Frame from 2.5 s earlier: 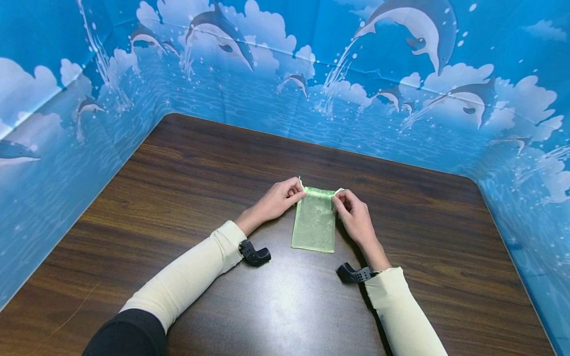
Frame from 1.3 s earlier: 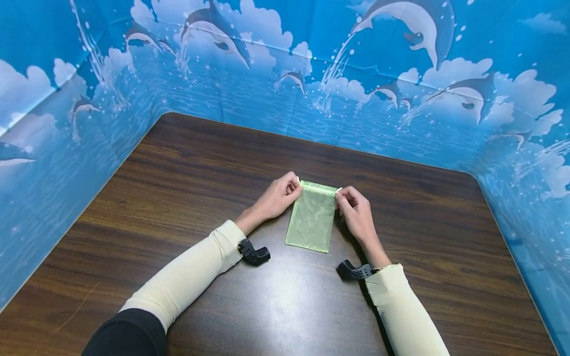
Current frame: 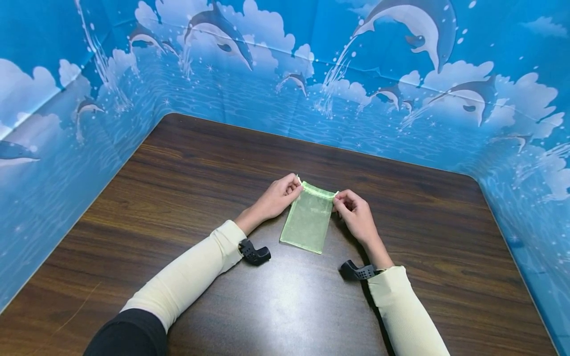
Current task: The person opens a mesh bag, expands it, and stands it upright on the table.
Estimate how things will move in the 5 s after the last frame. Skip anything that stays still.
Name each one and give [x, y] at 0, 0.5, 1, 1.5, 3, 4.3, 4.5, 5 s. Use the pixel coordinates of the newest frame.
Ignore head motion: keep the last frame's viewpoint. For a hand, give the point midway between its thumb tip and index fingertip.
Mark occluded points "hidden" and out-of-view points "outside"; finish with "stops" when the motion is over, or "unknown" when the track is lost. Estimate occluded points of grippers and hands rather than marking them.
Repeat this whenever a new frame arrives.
green mesh drawstring bag: [308, 218] [311, 217] [313, 220] [315, 222] [315, 213] [318, 197] [319, 200] [317, 209]
left hand: [296, 189] [295, 189] [296, 192] [297, 196] [294, 186] [310, 202] [311, 205] [312, 213]
right hand: [327, 200] [330, 199] [329, 198] [327, 200] [330, 195] [323, 200] [318, 205] [316, 210]

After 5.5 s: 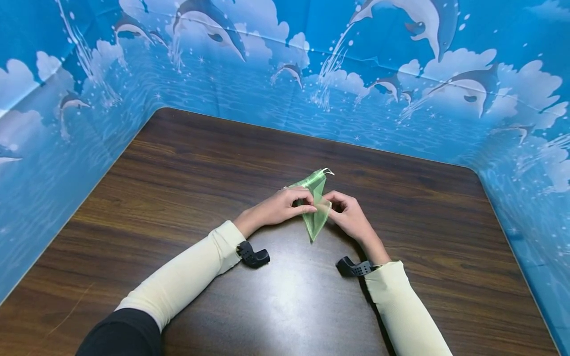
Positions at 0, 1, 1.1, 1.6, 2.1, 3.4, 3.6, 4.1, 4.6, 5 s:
green mesh drawstring bag: [315, 204] [313, 205] [314, 204] [312, 204] [312, 203] [311, 194] [311, 193] [312, 194] [312, 189] [314, 183]
left hand: [308, 211] [306, 213] [306, 212] [306, 214] [307, 212] [306, 204] [304, 201] [308, 207] [305, 197] [306, 188]

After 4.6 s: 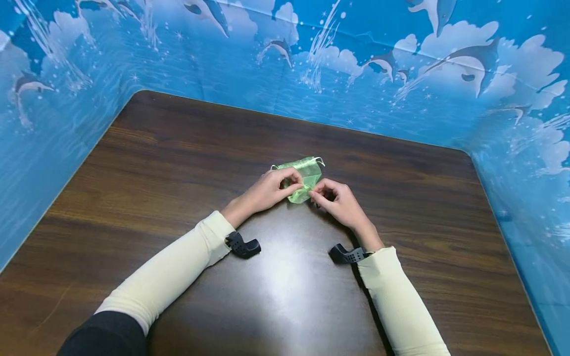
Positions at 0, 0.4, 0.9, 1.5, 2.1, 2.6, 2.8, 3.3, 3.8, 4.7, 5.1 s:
green mesh drawstring bag: [304, 178] [306, 171] [313, 171] [315, 172] [315, 165] [308, 156] [307, 158] [311, 166] stops
left hand: [296, 186] [297, 177] [304, 182] [295, 176] [295, 176] [298, 177] [295, 173] [288, 170] [296, 177] stops
right hand: [305, 195] [305, 191] [309, 189] [309, 191] [312, 179] [308, 179] [312, 181] [312, 189] [300, 185] [307, 183] [311, 179]

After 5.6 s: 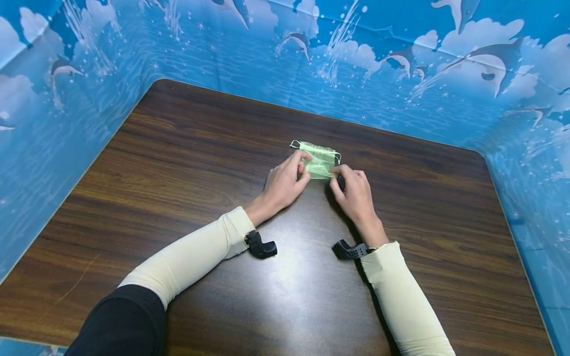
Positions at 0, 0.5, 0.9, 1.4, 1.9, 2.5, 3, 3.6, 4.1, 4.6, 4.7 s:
green mesh drawstring bag: [318, 161] [326, 165] [325, 167] [324, 166] [321, 164] [327, 165] [321, 163] [329, 169] [321, 164] stops
left hand: [302, 165] [304, 166] [307, 174] [303, 169] [303, 171] [300, 170] [297, 165] [307, 177] [302, 175] [297, 170] [299, 170]
right hand: [325, 174] [328, 184] [324, 179] [329, 178] [325, 179] [322, 185] [325, 181] [316, 178] [322, 176] [326, 175] [328, 174]

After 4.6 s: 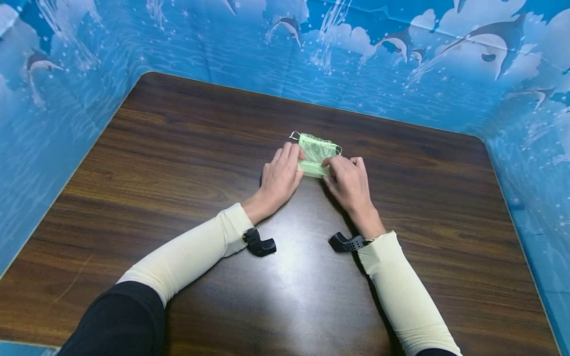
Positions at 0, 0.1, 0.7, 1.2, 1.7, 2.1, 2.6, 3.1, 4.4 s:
green mesh drawstring bag: [316, 155] [318, 153] [322, 153] [310, 151] [323, 143] [320, 148] [320, 148] [323, 162] [310, 184]
left hand: [291, 163] [293, 163] [297, 154] [294, 146] [297, 148] [300, 149] [299, 145] [299, 145] [304, 164]
right hand: [321, 168] [323, 166] [331, 159] [321, 162] [329, 156] [327, 157] [328, 156] [335, 156] [326, 158]

